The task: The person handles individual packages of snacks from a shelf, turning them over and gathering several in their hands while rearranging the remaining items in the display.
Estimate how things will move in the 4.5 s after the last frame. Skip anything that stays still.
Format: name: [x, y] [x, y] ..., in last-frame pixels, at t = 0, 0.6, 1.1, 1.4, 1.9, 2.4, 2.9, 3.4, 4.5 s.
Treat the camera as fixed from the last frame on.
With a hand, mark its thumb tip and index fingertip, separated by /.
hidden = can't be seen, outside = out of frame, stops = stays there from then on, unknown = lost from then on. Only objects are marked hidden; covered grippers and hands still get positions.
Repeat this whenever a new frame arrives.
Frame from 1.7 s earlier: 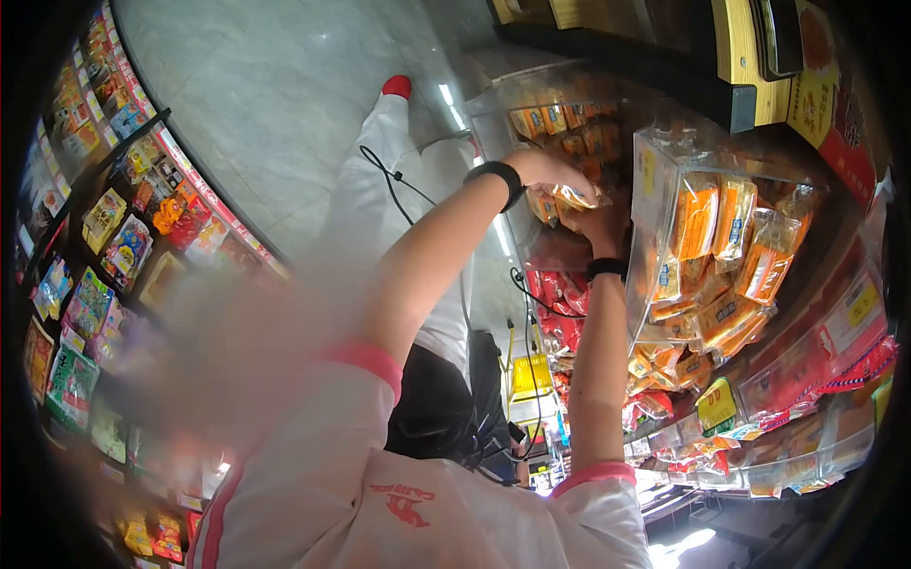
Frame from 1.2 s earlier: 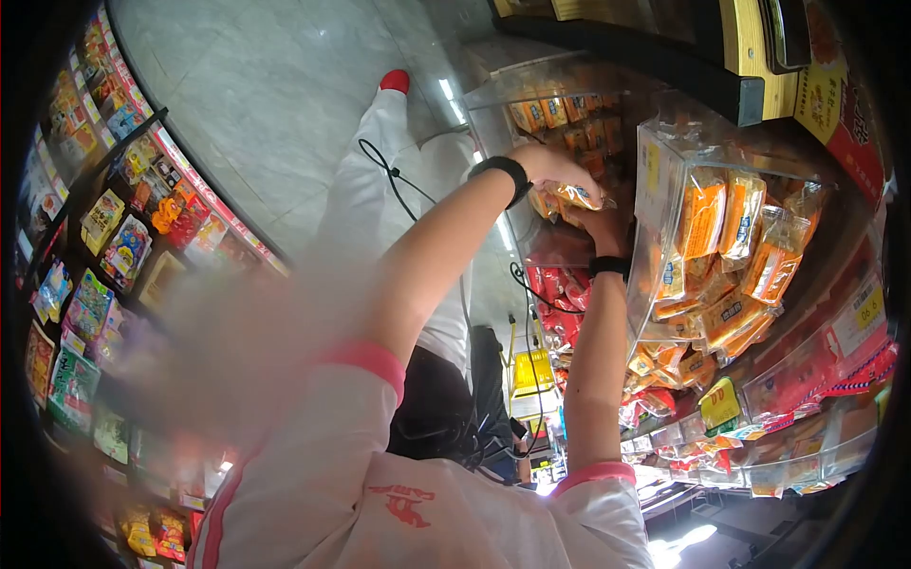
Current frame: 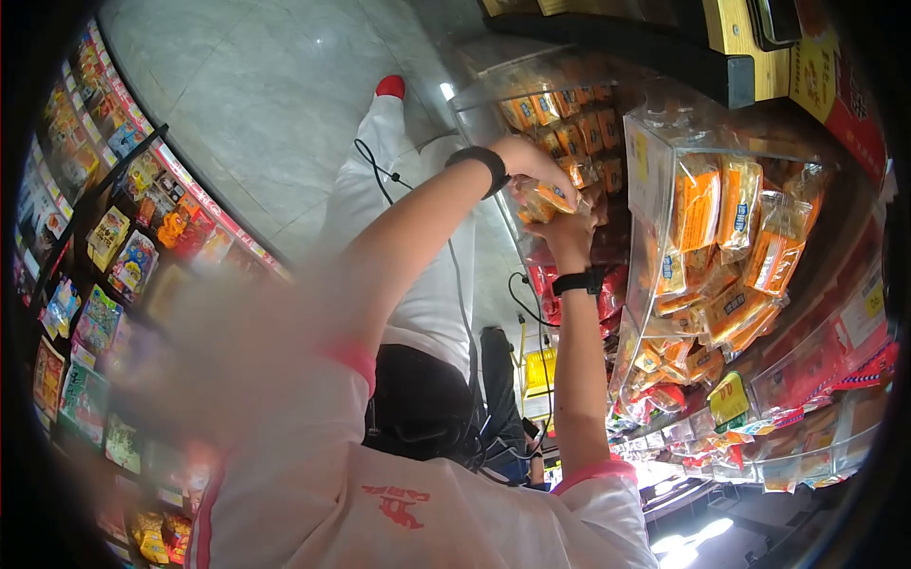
bunch of orange-wrapped snack packs: [544, 196] [506, 184] [451, 149] [460, 174] [445, 169] [462, 214] [513, 283] [584, 373] [750, 439]
handful of orange-wrapped snack packs: [568, 215] [560, 199] [550, 193] [550, 198] [548, 210] [570, 253] [579, 389] [577, 411] [600, 432]
left hand: [570, 205]/[552, 199] [507, 226]/[504, 198] [457, 183]/[459, 162] [468, 212]/[465, 188] [455, 208]/[452, 185] [470, 271]/[461, 227] [513, 378]/[511, 297] [580, 442]/[577, 389] [724, 467]/[740, 464]
right hand: [527, 230]/[562, 199] [536, 223]/[561, 181] [523, 219]/[561, 187] [521, 220]/[556, 190] [528, 226]/[560, 202] [540, 264]/[590, 247] [569, 398]/[584, 387] [573, 416]/[580, 410] [597, 436]/[600, 432]

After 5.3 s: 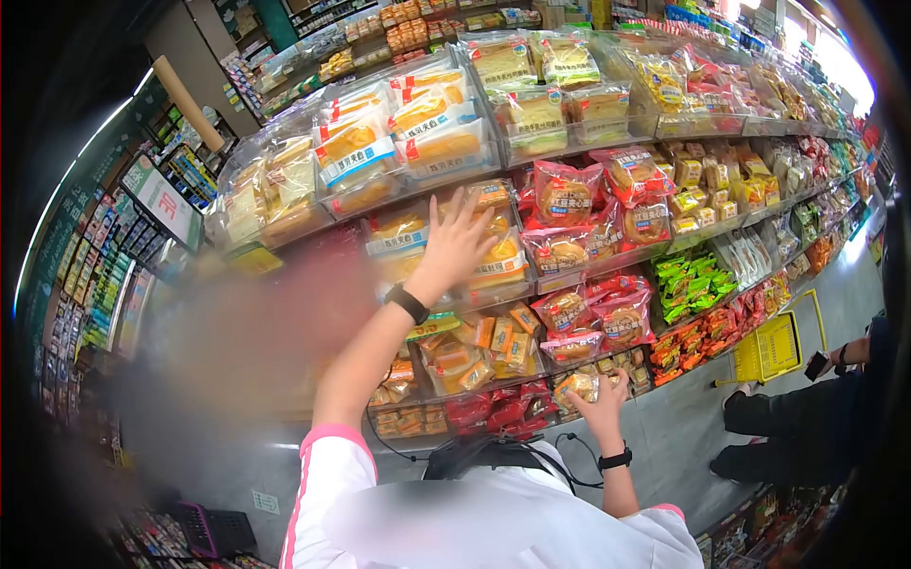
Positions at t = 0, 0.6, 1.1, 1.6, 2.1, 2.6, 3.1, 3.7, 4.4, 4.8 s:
handful of orange-wrapped snack packs: [581, 387] [550, 362] [489, 357] [587, 375] [592, 406] [572, 409] [437, 435] [320, 486] [282, 515] [288, 506]
left hand: [492, 240]/[490, 209] [394, 348]/[391, 321] [377, 439]/[373, 425] [407, 444]/[405, 430] [426, 442]/[425, 428] [425, 450]/[419, 439] [436, 465]/[416, 416] [317, 494]/[317, 467] [269, 522]/[291, 509] [281, 514]/[294, 499]
right hand: [569, 397]/[597, 376] [540, 377]/[564, 353] [481, 371]/[497, 342] [595, 376]/[601, 361] [593, 381]/[595, 391] [567, 397]/[571, 405] [435, 452]/[450, 416] [326, 499]/[335, 473] [284, 499]/[297, 486] [336, 473]/[342, 467]

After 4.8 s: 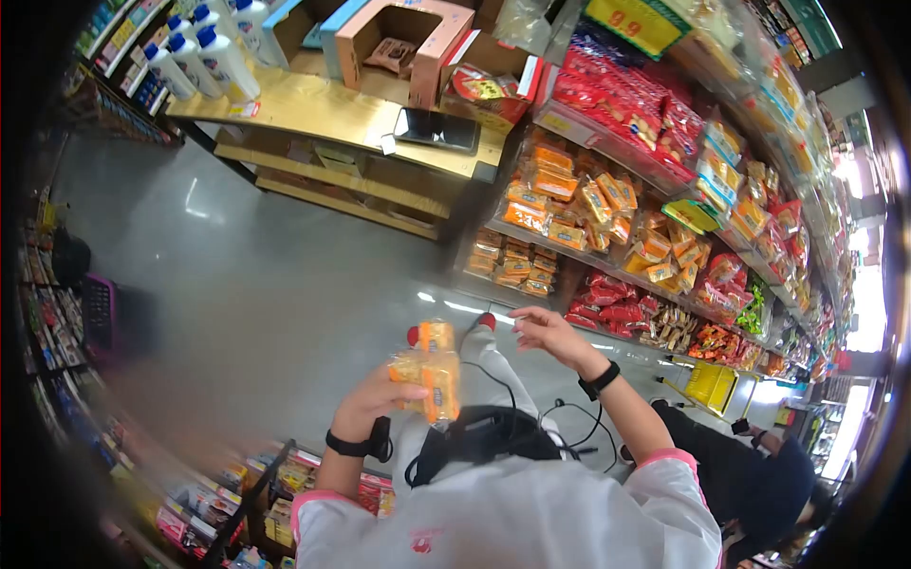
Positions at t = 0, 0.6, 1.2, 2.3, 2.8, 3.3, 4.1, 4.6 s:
handful of orange-wrapped snack packs: [430, 376] [430, 347] [425, 360] [428, 363] [432, 374] [436, 377] [437, 370] [439, 366]
left hand: [421, 392]/[438, 360] [424, 356]/[428, 340] [423, 365]/[424, 354] [425, 366]/[425, 356] [426, 373]/[421, 367] [430, 381]/[424, 374] [431, 373]/[427, 363] [435, 369]/[430, 360]
right hand: [518, 325]/[510, 314] [518, 271]/[524, 261] [484, 280]/[490, 265] [477, 277]/[483, 260] [479, 276]/[486, 265] [491, 244]/[488, 244] [543, 261]/[541, 254] [547, 263]/[544, 254]

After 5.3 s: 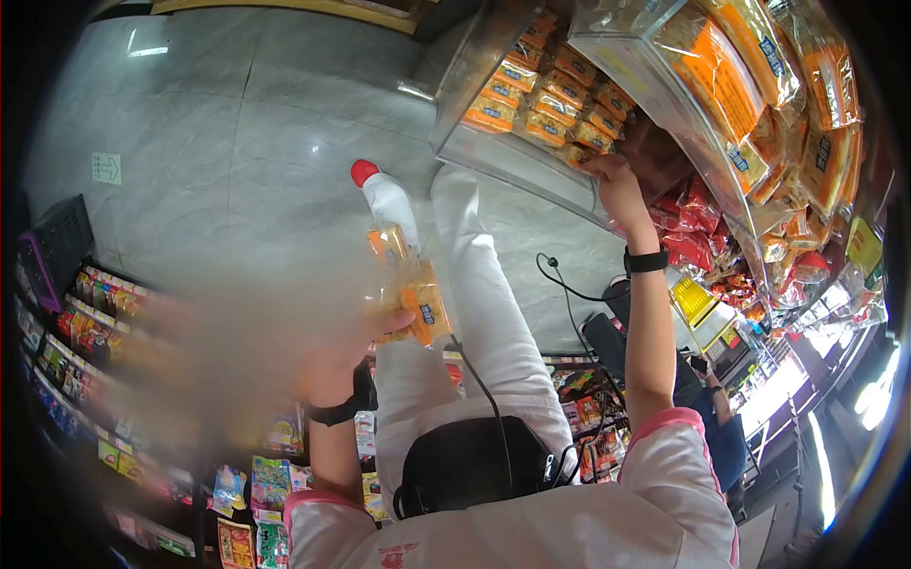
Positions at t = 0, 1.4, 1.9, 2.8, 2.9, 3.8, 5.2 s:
handful of orange-wrapped snack packs: [408, 294] [425, 310] [442, 313] [444, 310] [446, 310] [442, 309] [434, 268]
orange snack pack with blue label: hidden [530, 233] [547, 214] [540, 157] [538, 153] stops
left hand: [403, 311]/[396, 275] [427, 343]/[437, 287] [448, 341]/[452, 298] [449, 337]/[453, 288] [452, 337]/[455, 288] [447, 338]/[447, 289] [465, 284]/[451, 259]
right hand: [599, 172]/[585, 163] [555, 215]/[514, 216] [548, 234]/[563, 196] [556, 159]/[558, 154] [560, 151]/[563, 146] [594, 170]/[603, 149] [474, 298]/[487, 245]

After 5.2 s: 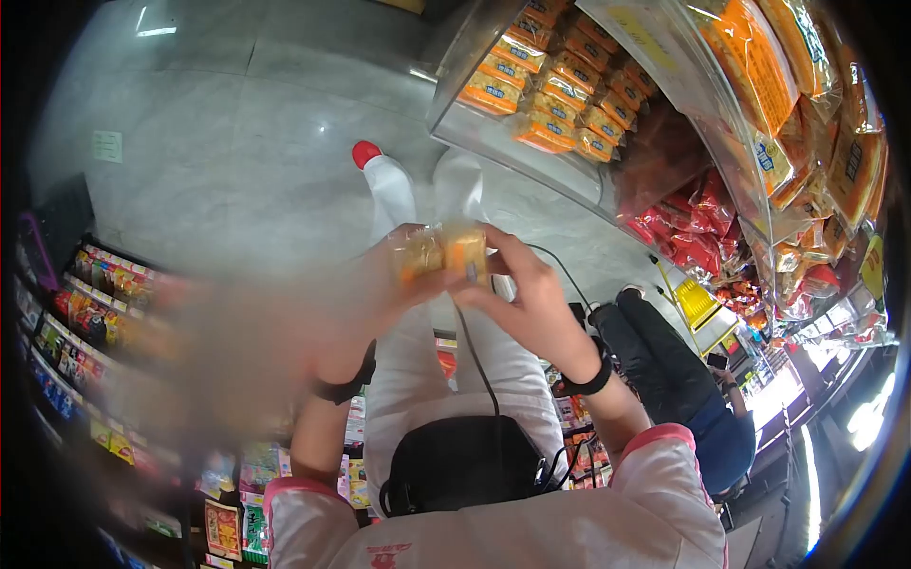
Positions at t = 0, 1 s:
handful of orange-wrapped snack packs: [421, 256] [380, 231]
orange snack pack with blue label: [464, 253] [590, 176]
left hand: [454, 275]/[441, 247] [405, 233]/[400, 217]
right hand: [462, 291]/[480, 233] [597, 193]/[602, 164]

